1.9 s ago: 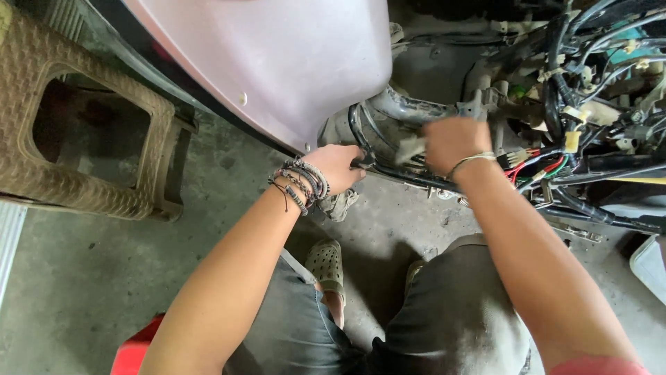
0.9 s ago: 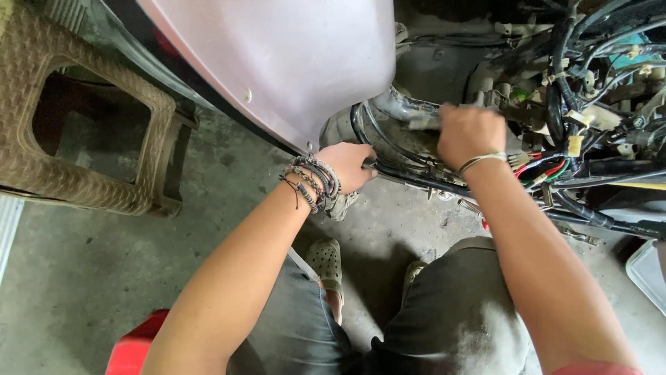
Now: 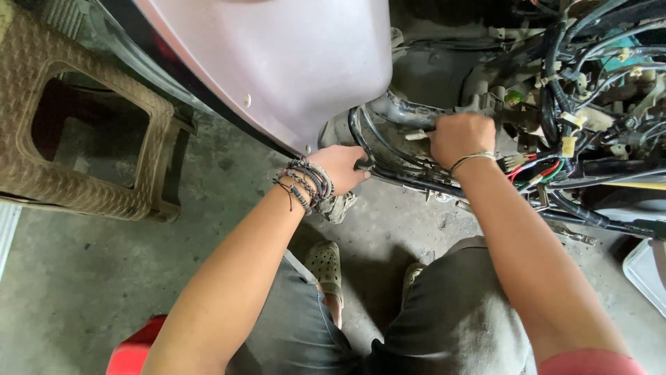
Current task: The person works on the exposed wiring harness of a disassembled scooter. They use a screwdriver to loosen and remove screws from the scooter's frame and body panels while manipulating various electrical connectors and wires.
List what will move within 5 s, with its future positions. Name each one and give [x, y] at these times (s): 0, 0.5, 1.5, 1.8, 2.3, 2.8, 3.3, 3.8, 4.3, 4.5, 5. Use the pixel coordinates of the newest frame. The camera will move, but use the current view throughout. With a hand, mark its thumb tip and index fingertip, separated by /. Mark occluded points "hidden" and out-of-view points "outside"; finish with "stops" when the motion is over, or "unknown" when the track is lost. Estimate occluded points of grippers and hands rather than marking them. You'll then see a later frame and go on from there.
small brush with pale wooden handle: [423, 135] [409, 152] [416, 162] [413, 147] [417, 132] [405, 161] [390, 159] [386, 159] [394, 162] hidden hidden
right hand: [433, 138]/[444, 144] [417, 151]/[440, 157] [415, 160]/[444, 164] [417, 150]/[446, 153] [421, 139]/[444, 142] [410, 156]/[436, 171] [397, 157]/[418, 160] [392, 154]/[410, 157] [404, 157]/[426, 167] [418, 151]/[429, 162] [434, 148]/[438, 162]

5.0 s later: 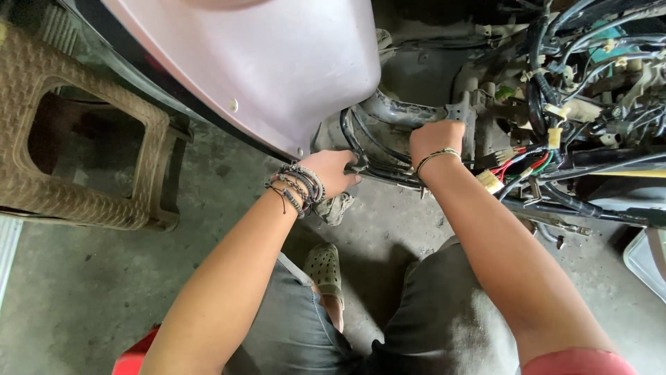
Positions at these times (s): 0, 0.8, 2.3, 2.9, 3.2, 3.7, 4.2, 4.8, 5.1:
small brush with pale wooden handle: hidden hidden hidden hidden hidden [400, 128] [410, 138] [429, 144] [421, 179]
left hand: [358, 176]/[352, 160] [359, 176]/[354, 161] [365, 177]/[357, 163] [370, 180]/[363, 167] [370, 180]/[361, 167] [367, 175]/[358, 162] [357, 169]/[349, 154] [345, 179]/[337, 159] [356, 191]/[345, 168]
right hand: [426, 148]/[431, 161] [415, 153]/[419, 165] [411, 163]/[414, 171] [417, 167]/[424, 170] [420, 168]/[425, 175] [418, 134]/[422, 131] [432, 149]/[427, 136] [442, 161]/[442, 161] [438, 177]/[443, 168]

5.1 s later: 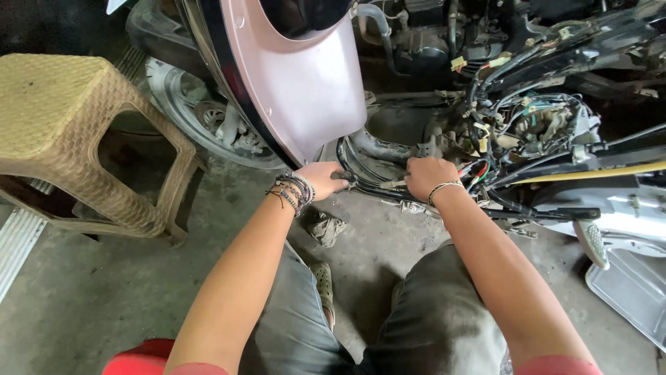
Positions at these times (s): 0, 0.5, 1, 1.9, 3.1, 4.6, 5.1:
small brush with pale wooden handle: [399, 183] [422, 208] [461, 217] [484, 246] [469, 248] [455, 255] [464, 247]
left hand: [349, 180]/[341, 170] [373, 191]/[365, 178] [432, 191]/[423, 179] [437, 176]/[429, 172] [418, 182]/[412, 178] [392, 196]/[385, 186] [395, 248]/[391, 243]
right hand: [410, 179]/[415, 176] [429, 207]/[437, 203] [468, 213]/[471, 221] [495, 242]/[499, 248] [478, 244]/[487, 235] [464, 249]/[476, 246] [472, 248]/[479, 264]

